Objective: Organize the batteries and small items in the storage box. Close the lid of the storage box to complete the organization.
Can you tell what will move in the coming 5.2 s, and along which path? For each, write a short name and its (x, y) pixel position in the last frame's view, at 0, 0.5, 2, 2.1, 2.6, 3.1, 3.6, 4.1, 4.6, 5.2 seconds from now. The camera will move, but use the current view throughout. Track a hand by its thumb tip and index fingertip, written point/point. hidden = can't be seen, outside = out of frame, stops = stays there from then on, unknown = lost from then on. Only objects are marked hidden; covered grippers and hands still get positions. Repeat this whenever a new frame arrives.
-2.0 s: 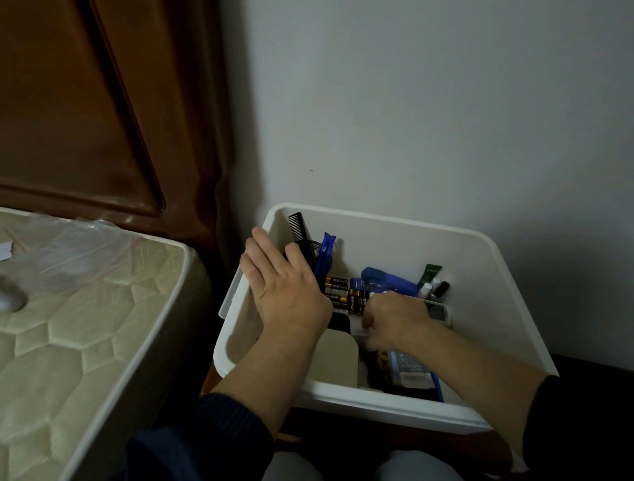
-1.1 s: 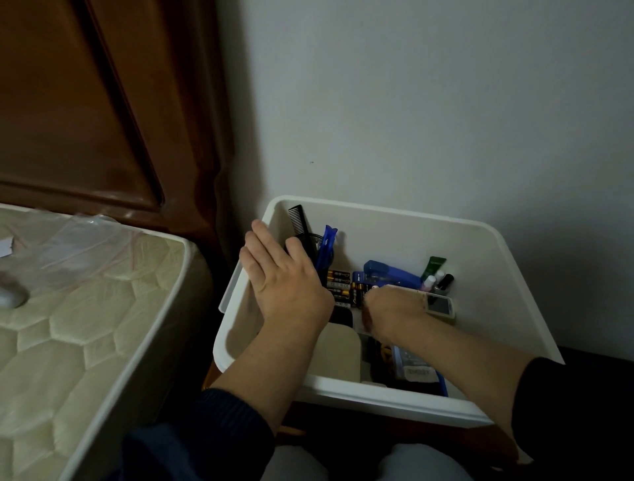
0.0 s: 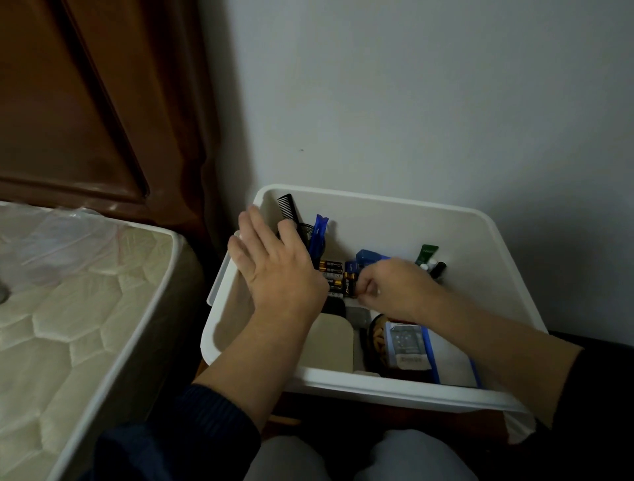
small silver and white packet: (408, 346) (408, 346) (408, 351) (408, 351) (388, 299) (372, 286) (358, 302) (356, 310) (355, 309) hidden
left hand: (305, 275)/(290, 234) (377, 359)/(381, 360) (353, 334)/(369, 339) (353, 335)/(369, 339) (386, 301)/(374, 302) (349, 282)/(350, 274) (333, 323)/(338, 313) (334, 322)/(339, 316) (337, 310)/(338, 311) outside
right hand: (361, 298)/(357, 295) (423, 258)/(420, 252) (404, 342)/(402, 324) (403, 342)/(405, 329) (396, 288)/(398, 279) (376, 284)/(379, 278) (372, 306)/(374, 296) (359, 302)/(356, 298) (354, 296)/(356, 295) (201, 317)/(239, 383)

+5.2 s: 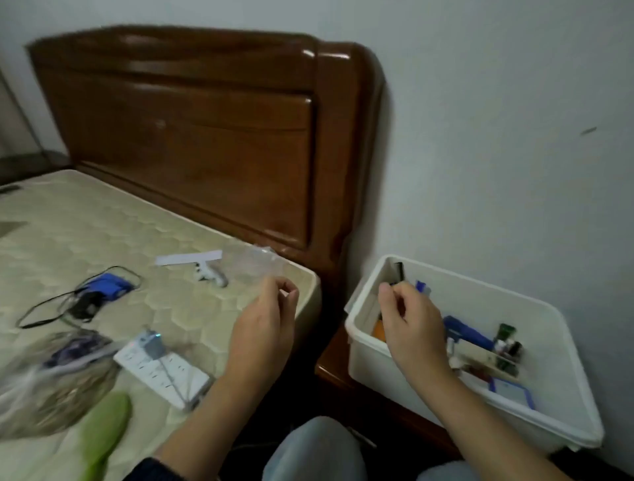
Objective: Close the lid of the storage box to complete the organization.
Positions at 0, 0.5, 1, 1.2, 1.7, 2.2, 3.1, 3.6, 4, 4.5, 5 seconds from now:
white storage box lid: hidden outside outside outside outside hidden (551, 295) (474, 321) stops
left hand: (293, 294)/(293, 295) outside outside outside outside outside (403, 276)/(407, 284) (365, 300)/(368, 312) (367, 298)/(367, 308) (372, 289)/(356, 304) (373, 289)/(362, 298)
right hand: (384, 285)/(391, 315) (21, 334)/(31, 350) outside outside (17, 480)/(28, 402) outside/(48, 210) outside (581, 368)/(583, 377) (579, 378)/(582, 385) (557, 353)/(564, 393) (564, 358)/(584, 390)

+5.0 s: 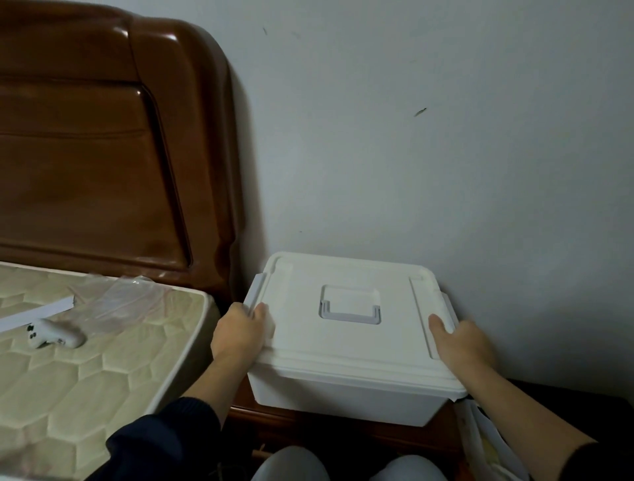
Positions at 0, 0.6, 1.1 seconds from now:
left hand: (258, 303)/(248, 316) (270, 305)/(257, 323) (285, 336)/(282, 316)
right hand: (434, 317)/(452, 339) (435, 315)/(449, 341) (415, 334)/(421, 321)

